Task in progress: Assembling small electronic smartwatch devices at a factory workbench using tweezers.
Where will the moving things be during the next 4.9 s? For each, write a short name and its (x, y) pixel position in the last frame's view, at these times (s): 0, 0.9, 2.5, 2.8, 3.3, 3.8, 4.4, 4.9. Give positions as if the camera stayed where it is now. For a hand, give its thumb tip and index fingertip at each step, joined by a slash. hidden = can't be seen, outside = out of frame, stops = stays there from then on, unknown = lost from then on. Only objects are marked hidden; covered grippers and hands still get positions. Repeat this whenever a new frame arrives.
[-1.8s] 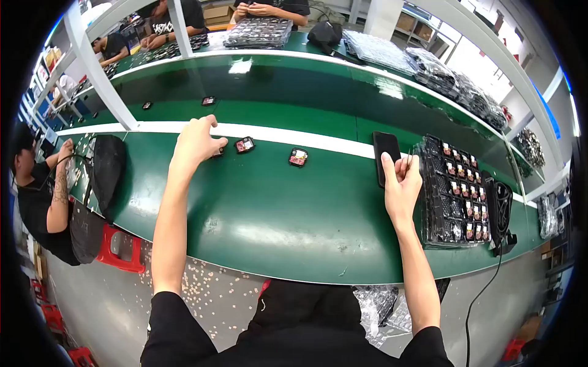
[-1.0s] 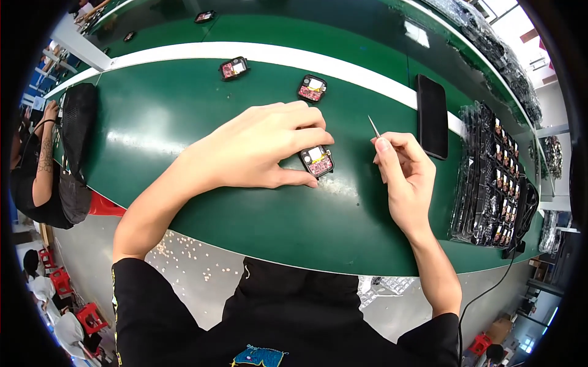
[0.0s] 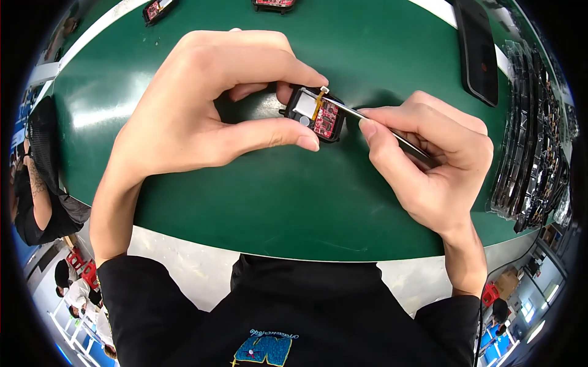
metal tweezers: (379, 129) (376, 119) (377, 117) (393, 91) (367, 98) (357, 93) (376, 94) (423, 56)
open black smartwatch case: (315, 114) (316, 105) (299, 110) (289, 114) (532, 173) (544, 185) stops
open black smartwatch case: hidden hidden hidden hidden hidden hidden outside (341, 119)
left hand: (291, 146)/(317, 81) (286, 134)/(307, 74) (274, 143)/(304, 81) (275, 146)/(299, 88) (509, 193)/(548, 157) (541, 161)/(557, 162) outside (338, 144)/(400, 100)
right hand: (374, 126)/(371, 119) (372, 119)/(364, 95) (374, 121)/(368, 104) (385, 92)/(382, 81) (360, 99)/(358, 91) (365, 103)/(355, 94) (368, 95)/(363, 79) (428, 70)/(418, 55)

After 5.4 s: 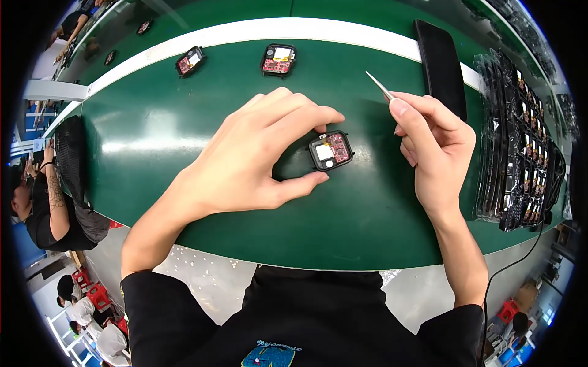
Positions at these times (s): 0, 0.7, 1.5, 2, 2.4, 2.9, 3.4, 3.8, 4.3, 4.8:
metal tweezers: (390, 96) (365, 155) (366, 152) (359, 148) (359, 152) (359, 156) (370, 129) (351, 122) (359, 125) (366, 127)
open black smartwatch case: (330, 150) (318, 146) (319, 143) (314, 145) (313, 148) (310, 151) (302, 153) (446, 185) (518, 206) (521, 210)
left hand: (314, 181)/(334, 122) (303, 172)/(321, 124) (303, 166)/(314, 122) (297, 172)/(314, 124) (299, 173)/(313, 126) (295, 175)/(310, 131) (293, 175)/(309, 133) (424, 204)/(460, 155) (512, 210)/(527, 193) (312, 67)/(300, 31)
right hand: (395, 107)/(388, 96) (361, 152)/(355, 144) (364, 151)/(355, 133) (360, 152)/(353, 139) (359, 155)/(352, 142) (357, 156)/(348, 144) (364, 127)/(359, 116) (361, 140)/(354, 110) (339, 133)/(353, 124) (359, 127)/(355, 118)

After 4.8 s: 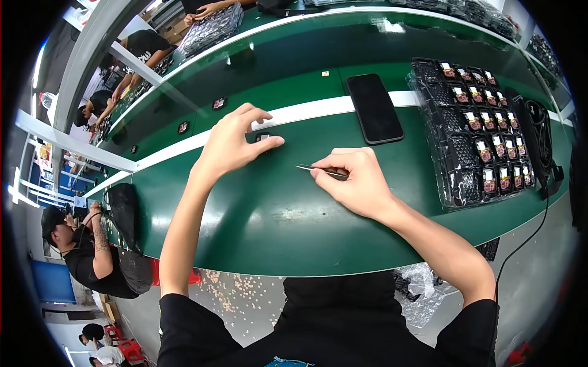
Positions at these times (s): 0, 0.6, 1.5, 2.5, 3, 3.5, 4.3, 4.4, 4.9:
metal tweezers: (322, 171) (328, 172) (321, 184) stops
open black smartwatch case: (263, 139) (268, 156) (289, 189) stops
left hand: (282, 142)/(272, 120) (269, 173)/(268, 145) (286, 209)/(290, 175) (279, 209)/(285, 175) (279, 209)/(285, 175) (281, 207)/(285, 177) stops
right hand: (316, 172)/(313, 167) (324, 174)/(321, 167) (320, 184)/(313, 178) (314, 185)/(308, 176) (312, 185)/(307, 178) stops

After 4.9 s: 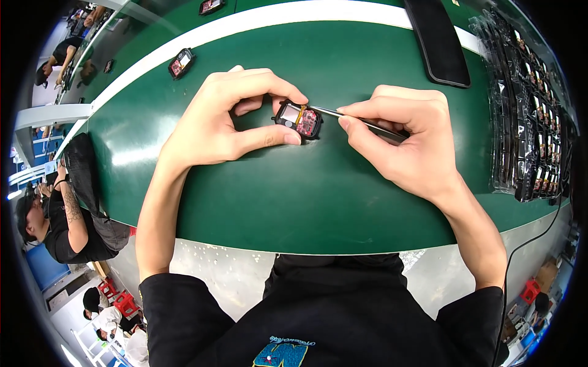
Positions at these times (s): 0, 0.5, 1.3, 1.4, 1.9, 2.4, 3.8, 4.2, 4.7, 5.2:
metal tweezers: (355, 121) (354, 103) (342, 106) (346, 104) (354, 104) (358, 103) (361, 115) (356, 129) (355, 125) (357, 125)
open black smartwatch case: (300, 119) (287, 113) (503, 31) stops
open black smartwatch case: hidden hidden hidden hidden hidden outside (305, 129) (304, 130) (303, 126) (303, 122)
open black smartwatch case: hidden hidden hidden hidden outside hidden (209, 33) stops
left hand: (285, 144)/(299, 101) (287, 139)/(289, 95) (484, 4)/(496, 4) outside outside outside (292, 156)/(304, 105) (296, 162)/(305, 105) (294, 159)/(302, 102) (292, 152)/(297, 100)
right hand: (351, 121)/(346, 113) (347, 103)/(342, 92) (340, 110)/(333, 101) (342, 110)/(335, 101) (344, 108)/(339, 97) (349, 105)/(344, 93) (362, 122)/(355, 108) (356, 130)/(346, 119) (351, 125)/(342, 115) (354, 125)/(345, 108)

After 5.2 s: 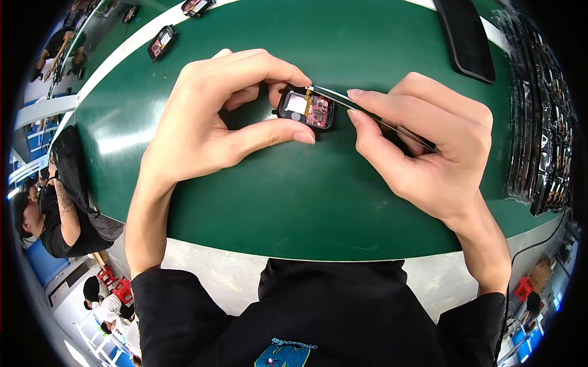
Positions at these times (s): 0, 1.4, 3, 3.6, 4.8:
metal tweezers: (372, 115) (364, 119) (376, 90) (362, 85) (425, 45)
open black smartwatch case: (306, 107) (299, 120) (296, 107) hidden hidden
left hand: (291, 143)/(299, 82) (293, 162)/(302, 96) (285, 135)/(293, 84) unknown
right hand: (367, 114)/(359, 94) (359, 122)/(352, 112) (368, 89)/(363, 76) (360, 89)/(351, 78) (421, 48)/(414, 39)

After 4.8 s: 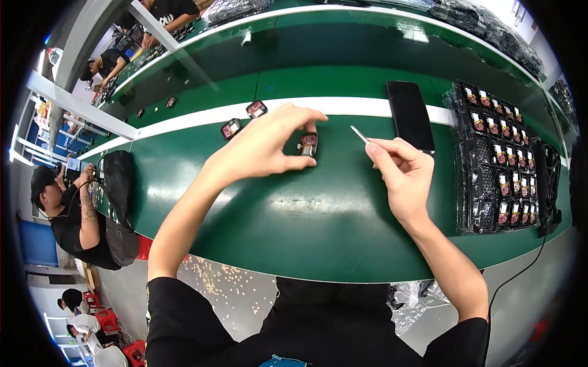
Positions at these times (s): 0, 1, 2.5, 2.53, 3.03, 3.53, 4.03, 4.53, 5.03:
metal tweezers: (371, 145) (350, 187) (344, 185) (344, 185) (339, 186) (342, 188) (349, 180) (344, 170) (348, 173)
open black smartwatch case: (309, 144) (316, 187) (313, 184) (312, 184) (307, 188) (309, 190) (308, 189) (316, 171) (476, 144)
left hand: (307, 161)/(325, 118) (305, 205)/(312, 173) (299, 202)/(310, 168) (298, 202)/(308, 168) (297, 208)/(308, 172) (299, 209)/(310, 177) (293, 207)/(310, 174) (318, 191)/(325, 154) (472, 155)/(481, 134)
right hand: (369, 147)/(365, 143) (350, 188)/(345, 183) (343, 184)/(335, 174) (342, 185)/(335, 175) (339, 188)/(334, 183) (339, 191)/(334, 185) (344, 182)/(340, 177) (339, 170)/(335, 164) (338, 174)/(335, 166)

